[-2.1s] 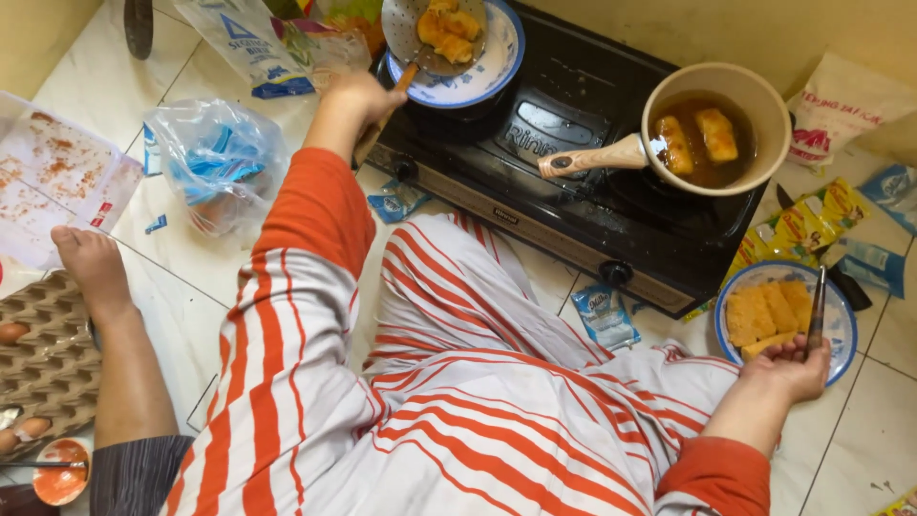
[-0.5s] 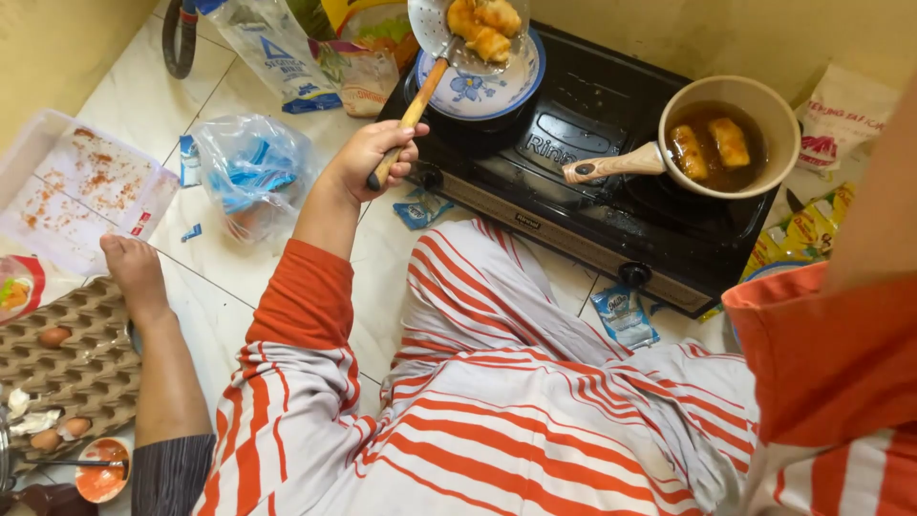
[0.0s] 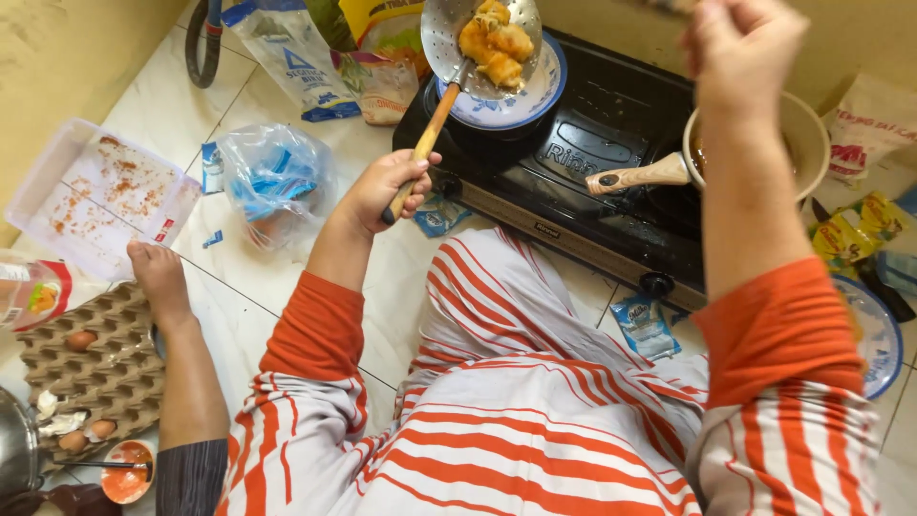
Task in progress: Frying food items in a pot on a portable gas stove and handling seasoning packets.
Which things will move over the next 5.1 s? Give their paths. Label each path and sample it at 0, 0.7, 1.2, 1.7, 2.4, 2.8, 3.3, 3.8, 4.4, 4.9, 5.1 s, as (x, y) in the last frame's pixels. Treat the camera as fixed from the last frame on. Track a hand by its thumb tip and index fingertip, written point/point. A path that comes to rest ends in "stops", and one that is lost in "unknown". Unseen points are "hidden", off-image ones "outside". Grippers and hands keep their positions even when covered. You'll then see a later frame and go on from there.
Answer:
metal skimmer with wooden handle: (464, 64) (459, 54) (459, 59) (452, 53) (420, 31) (420, 31) (418, 45) (422, 51) (414, 50) (447, 32) (450, 27)
slim metal utensil with dark handle: (671, 4) (555, 18) (550, 48) (554, 68) (542, 59) (557, 66) (531, 57) (545, 79) (546, 58) (531, 30) (530, 40)
golden fried roll: (509, 36) (502, 29) (502, 46) (507, 75) (489, 83) stops
golden fried roll: (489, 54) (483, 49) (483, 59) (474, 54) (444, 24) (443, 26) (441, 39) (445, 48) (438, 47) (472, 21) (473, 16)
left hand: (420, 161)/(435, 156) (396, 154)/(413, 146) (400, 133)/(414, 131) (398, 121)/(409, 122) (373, 109)/(387, 107) (374, 113)/(387, 109) (372, 121)/(386, 120) (375, 125)/(388, 125) (367, 128)/(381, 125) (396, 131)/(414, 124) (402, 119)/(420, 115)
right hand: (711, 4)/(707, 2) (586, 42)/(584, 20) (588, 63)/(582, 51) (593, 71)/(584, 65) (584, 60)/(574, 50) (598, 62)/(591, 58) (564, 54)/(557, 48) (582, 72)/(575, 70) (579, 57)/(572, 51) (561, 50)/(560, 36) (563, 61)/(560, 51)

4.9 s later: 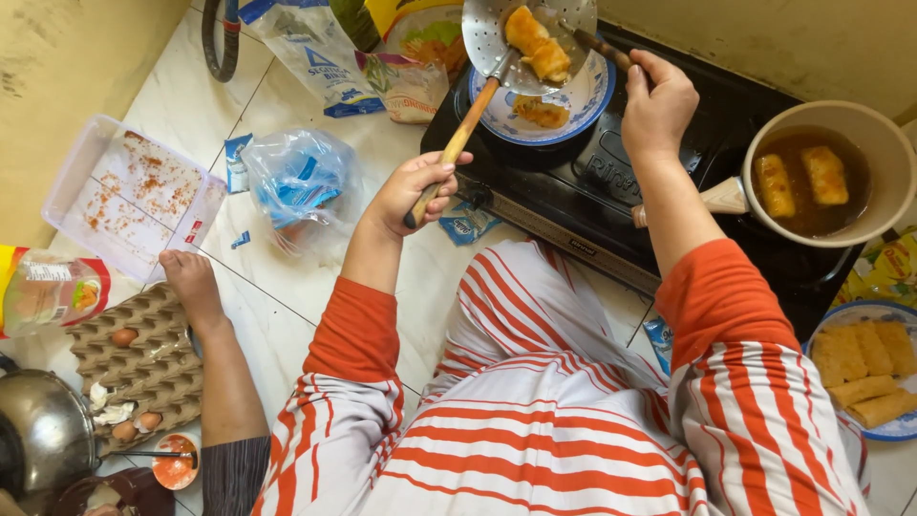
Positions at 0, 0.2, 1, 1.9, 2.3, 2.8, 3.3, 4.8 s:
metal skimmer with wooden handle: (507, 57) (508, 50) (536, 54) (497, 42) (482, 34) (491, 28) (490, 61) (583, 138)
slim metal utensil with dark handle: (602, 47) (597, 54) (621, 94) (600, 69) (612, 87) (616, 93) (656, 78) outside
golden fried roll: (537, 44) (540, 39) (564, 73) (560, 90) (563, 88) (563, 85) (569, 79) (569, 79)
left hand: (447, 168)/(466, 157) (455, 154)/(473, 147) (496, 137)/(507, 138) (460, 140)/(466, 137) (443, 137)/(451, 129) (443, 137)/(451, 128) (433, 127)/(459, 115) (520, 142)/(527, 139)
right hand: (637, 71)/(636, 54) (635, 80)/(631, 67) (659, 101)/(650, 97) (639, 79)/(635, 66) (656, 92)/(649, 80) (648, 101)/(637, 97) (702, 121)/(701, 102) outside

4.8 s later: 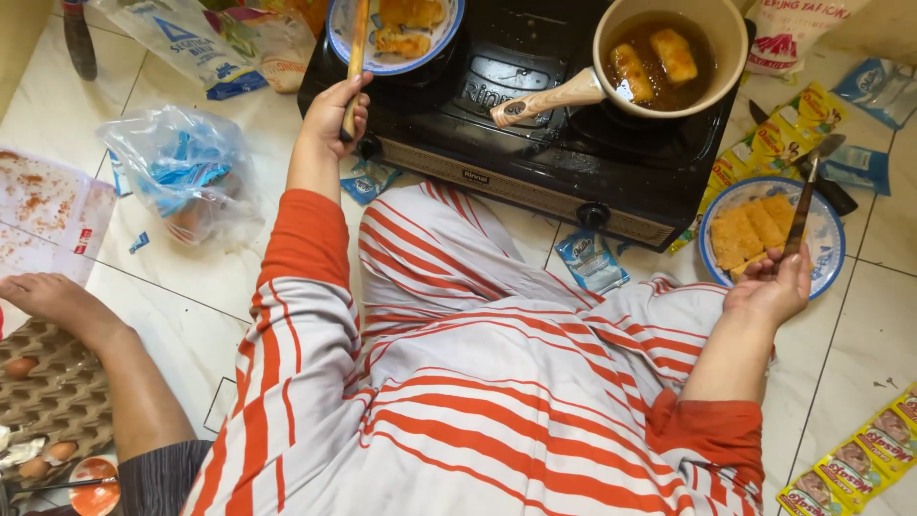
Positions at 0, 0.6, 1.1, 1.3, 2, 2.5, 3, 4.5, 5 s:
metal skimmer with wooden handle: (358, 36) (353, 34) (350, 37) (349, 37) (358, 37) outside stops
slim metal utensil with dark handle: (805, 201) (795, 196) (792, 196) (794, 196) (796, 203) (855, 228) (783, 186) (786, 131) (690, 83)
left hand: (356, 77)/(368, 74) (352, 68)/(362, 76) (354, 74)/(361, 87) (351, 75)/(359, 88) (349, 77)/(355, 88) (267, 122)/(272, 109) (397, 153)/(400, 148) (407, 145)/(422, 158) (414, 167)/(424, 156)
right hand: (801, 258)/(806, 240) (795, 253)/(798, 237) (793, 251)/(796, 235) (794, 251)/(797, 234) (797, 254)/(800, 238) (828, 274)/(822, 262) (797, 239)/(805, 227) (802, 189)/(810, 171) (713, 92)/(715, 85)

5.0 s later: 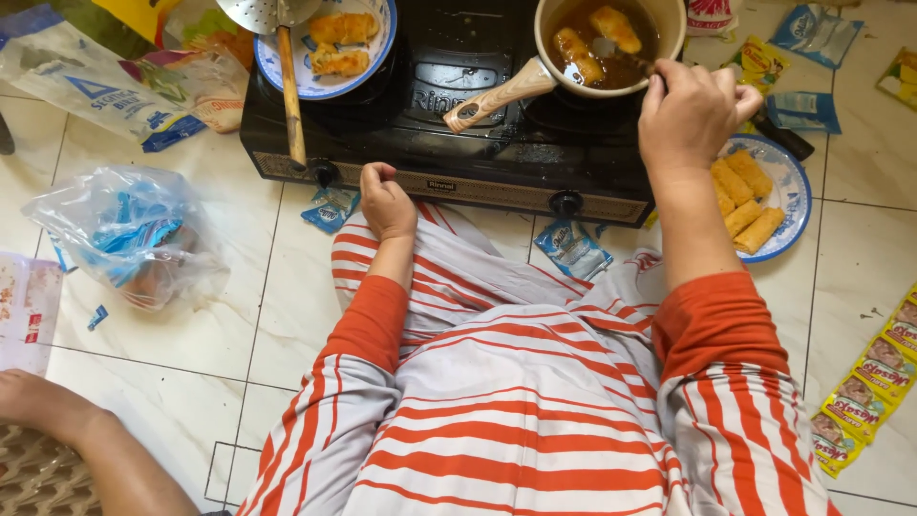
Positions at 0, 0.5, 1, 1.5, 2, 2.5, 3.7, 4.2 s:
slim metal utensil with dark handle: (638, 62) (633, 72) (657, 33) (655, 56) (661, 30) (645, 73) (681, 104) (683, 100)
right hand: (661, 68)/(662, 60) (653, 66)/(655, 63) (675, 46)/(678, 34) (669, 57)/(670, 51) (683, 50)/(689, 34) (669, 89)/(672, 75) (689, 147)/(702, 127) (690, 151)/(704, 130)

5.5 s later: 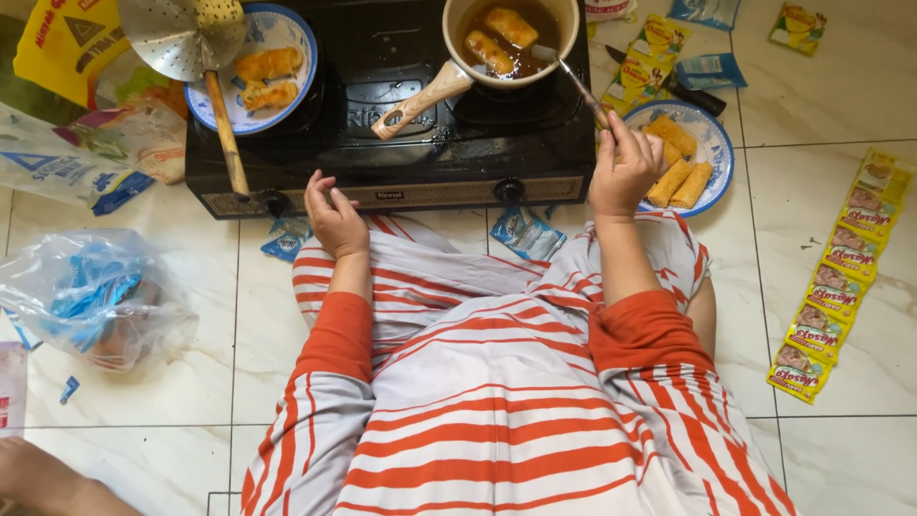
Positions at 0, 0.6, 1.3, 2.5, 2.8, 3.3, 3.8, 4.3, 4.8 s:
slim metal utensil with dark handle: (580, 86) (577, 82) (569, 88) (546, 112) (567, 75) (512, 71) (496, 78) (502, 76) (528, 52)
right hand: (604, 128)/(609, 111) (604, 127)/(609, 110) (600, 132)/(604, 115) (612, 133)/(601, 129) (620, 113)/(620, 101) (531, 94)/(530, 78) (516, 106)/(513, 88) (519, 104)/(516, 86) (543, 83)/(539, 64)

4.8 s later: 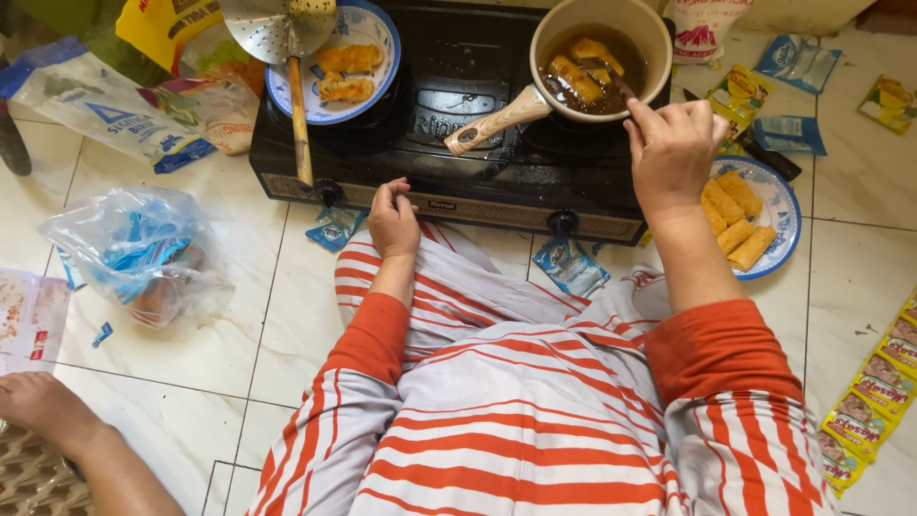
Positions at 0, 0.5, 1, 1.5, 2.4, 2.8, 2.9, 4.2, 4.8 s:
slim metal utensil with dark handle: (620, 86) (618, 90) (590, 103) (606, 98) (624, 110) (637, 108) (638, 106) (645, 90) (654, 92)
right hand: (629, 119)/(630, 99) (620, 123)/(622, 105) (614, 116)/(619, 102) (621, 114)/(624, 105) (641, 102)/(634, 110) (652, 93)/(642, 111) (655, 86)/(648, 103) (679, 77)/(679, 83) (688, 71)/(690, 76)

